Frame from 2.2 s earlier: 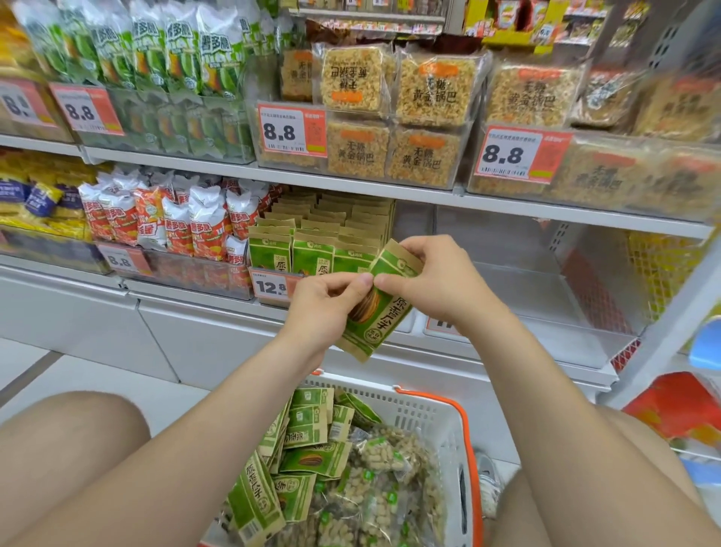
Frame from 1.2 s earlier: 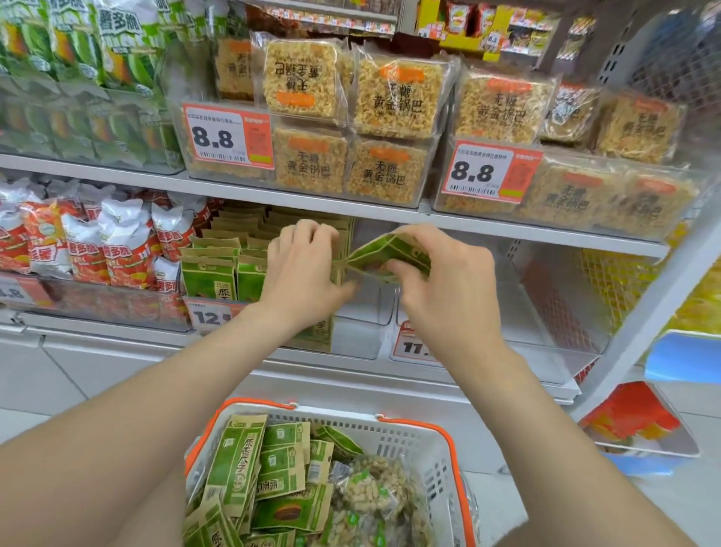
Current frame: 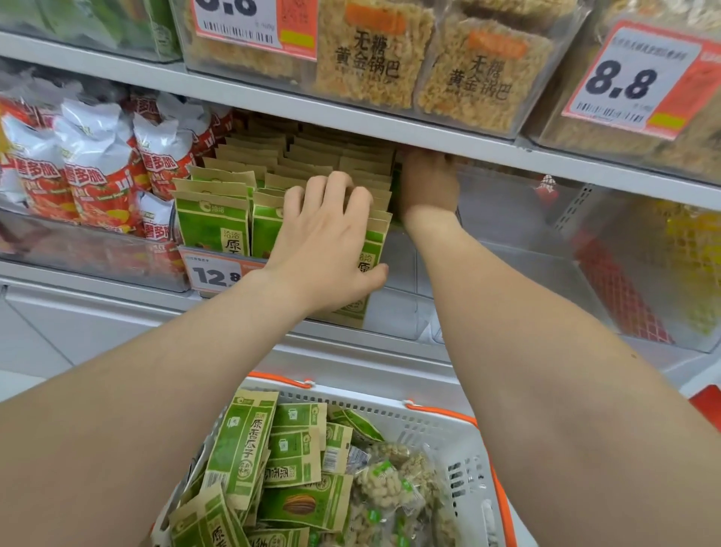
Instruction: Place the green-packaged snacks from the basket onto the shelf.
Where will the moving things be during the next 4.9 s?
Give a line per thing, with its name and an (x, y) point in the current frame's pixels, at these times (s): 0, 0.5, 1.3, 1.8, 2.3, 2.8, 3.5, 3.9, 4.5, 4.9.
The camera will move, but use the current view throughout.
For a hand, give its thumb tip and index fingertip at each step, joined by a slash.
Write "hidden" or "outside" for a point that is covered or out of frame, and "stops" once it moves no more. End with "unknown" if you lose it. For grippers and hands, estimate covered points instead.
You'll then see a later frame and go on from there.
green sunflower seed packets: (398, 183) (414, 180) stops
green sunflower seed packets: (293, 457) (293, 457) (293, 457) (293, 457) (275, 486) (312, 399) (364, 311) (414, 291) (458, 251) (461, 214)
left hand: (387, 268)/(359, 213) (387, 267)/(363, 211) (356, 270)/(349, 254) (275, 377)/(272, 368) (285, 364)/(300, 359) (303, 451)/(313, 350) (373, 206)/(381, 255) (419, 209)/(391, 265) (461, 364)/(449, 195) (395, 273)/(390, 203)
right hand: (424, 179)/(419, 161) (404, 238)/(405, 187) (414, 269)/(406, 254) (336, 430)/(334, 439) (300, 460)/(304, 457) (344, 356)/(330, 357) (387, 266)/(397, 264) (440, 240)/(442, 266) (471, 199)/(478, 215) (466, 219)/(480, 193)

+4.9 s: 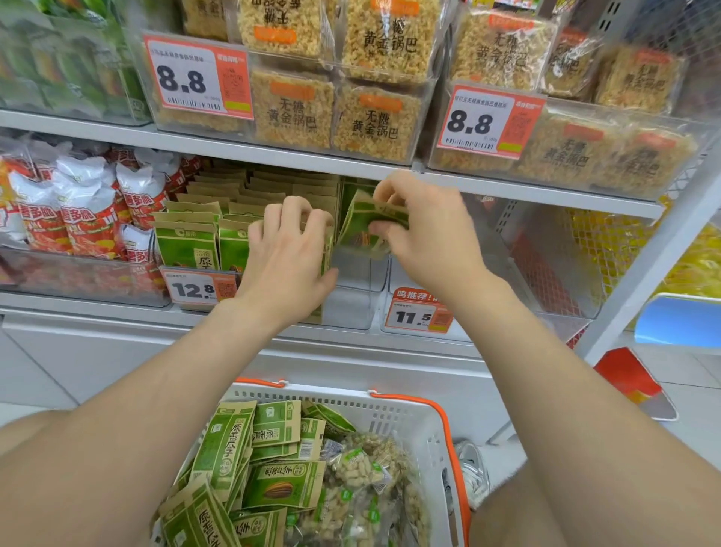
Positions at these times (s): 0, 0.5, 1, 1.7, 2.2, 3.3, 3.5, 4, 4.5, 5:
green sunflower seed packets: (366, 223) (345, 236) (345, 219) (361, 205) stops
green sunflower seed packets: (197, 519) (197, 519) (197, 519) (197, 519) (197, 519) outside outside (259, 502) (264, 414) (297, 326)
left hand: (333, 274)/(323, 219) (335, 273)/(309, 217) (331, 272)/(308, 220) (327, 271)/(310, 217) (310, 278)/(303, 229) (227, 422)/(220, 415) (215, 400)/(235, 396) (232, 439)/(248, 400) (288, 330)/(281, 371) (284, 256)/(289, 273)
right hand: (374, 227)/(380, 207) (364, 242)/(359, 234) (370, 200)/(364, 184) (365, 260)/(349, 213) (355, 254)/(353, 249) (218, 533)/(196, 545) (232, 525)/(206, 517) (281, 487)/(268, 480) (279, 381)/(270, 369) (296, 272)/(302, 266)

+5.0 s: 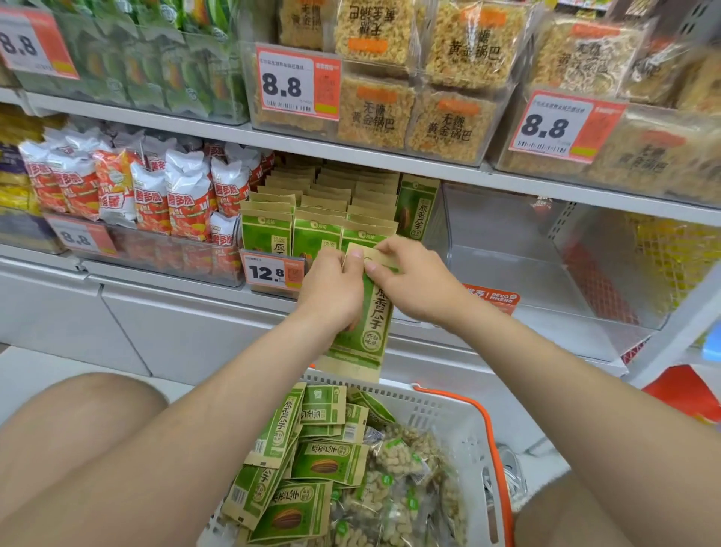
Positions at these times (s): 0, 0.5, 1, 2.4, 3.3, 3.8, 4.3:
green sunflower seed packets: (365, 310) (420, 264) (423, 226) (410, 211) (414, 220) stops
green sunflower seed packets: (329, 462) (329, 462) (329, 462) (329, 462) (329, 462) (329, 462) (311, 453)
left hand: (355, 246)/(356, 262) (423, 339)/(417, 219) (384, 276)/(389, 230) (390, 266)/(377, 215) (338, 364)/(331, 340) (311, 393)/(294, 381) (320, 383)/(305, 379)
right hand: (366, 261)/(369, 256) (422, 229)/(427, 222) (436, 217)/(432, 198) (421, 254)/(405, 211) (380, 297)/(386, 296) (366, 409)/(361, 411) (357, 450)/(359, 456)

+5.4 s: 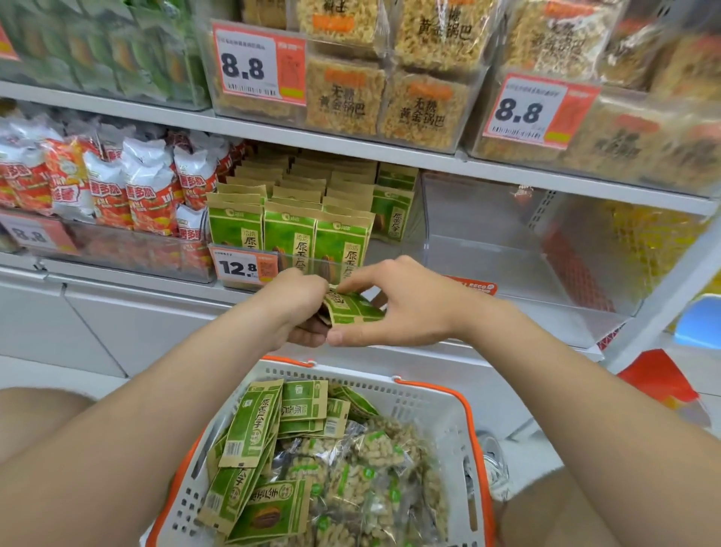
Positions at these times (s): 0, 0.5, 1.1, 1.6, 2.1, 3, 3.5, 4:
green sunflower seed packets: (349, 309) (382, 287) (382, 276) (393, 224) (388, 221) (388, 206) stops
left hand: (322, 290)/(330, 305) (354, 241)/(346, 298) (364, 220)/(378, 246) (350, 261)/(352, 236) (355, 261)/(364, 210) (355, 258)/(359, 219) stops
right hand: (326, 331)/(333, 296) (376, 242)/(406, 274) (381, 258)/(386, 259) (399, 213)/(400, 194) (408, 222)/(405, 204) (386, 219)/(395, 188) (389, 225)/(388, 193) (398, 240)/(387, 206)

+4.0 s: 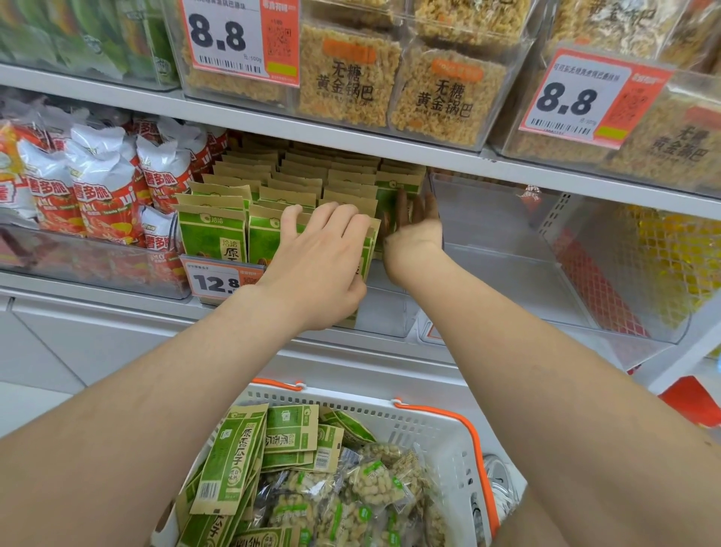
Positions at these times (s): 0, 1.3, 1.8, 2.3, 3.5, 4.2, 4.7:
green sunflower seed packets: (230, 459) (230, 459) (225, 462) (227, 448) (356, 295) (412, 205) (390, 197)
left hand: (357, 274)/(365, 226) (258, 363)/(259, 360) unknown
right hand: (403, 249)/(391, 210) (297, 433)/(286, 437) (241, 492)/(184, 476) (234, 449)/(267, 447) (374, 225)/(389, 261) (417, 177)/(429, 185) (395, 180)/(390, 170)

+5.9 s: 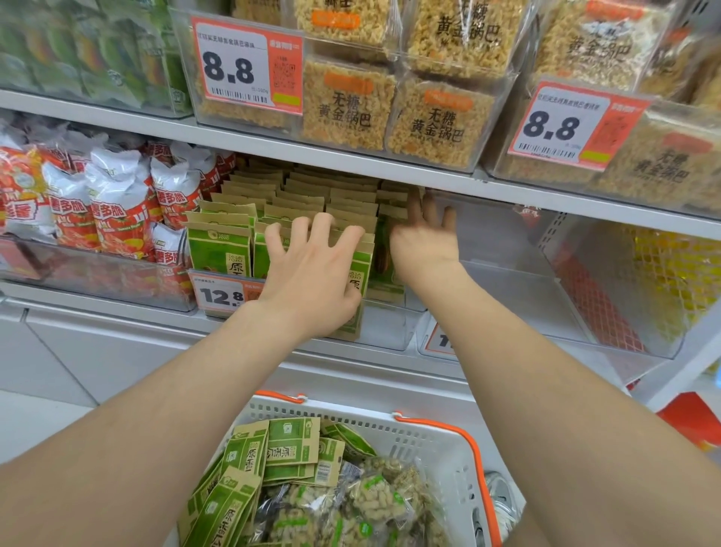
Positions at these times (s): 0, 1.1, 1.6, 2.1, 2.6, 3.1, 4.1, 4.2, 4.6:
left hand: (353, 283)/(358, 227) (353, 284)/(360, 228) (354, 285)/(361, 228) (355, 284)/(362, 228) (353, 285)/(362, 229) (353, 286)/(361, 227) (317, 376)/(314, 357) (306, 401)/(305, 371) (292, 398)/(280, 384)
right hand: (407, 254)/(403, 238) (405, 248)/(404, 211) (418, 231)/(413, 203) (405, 252)/(393, 212) (398, 237)/(400, 195) (410, 226)/(417, 195) (350, 328)/(358, 327) (345, 371)/(353, 375) (325, 430)/(311, 425)

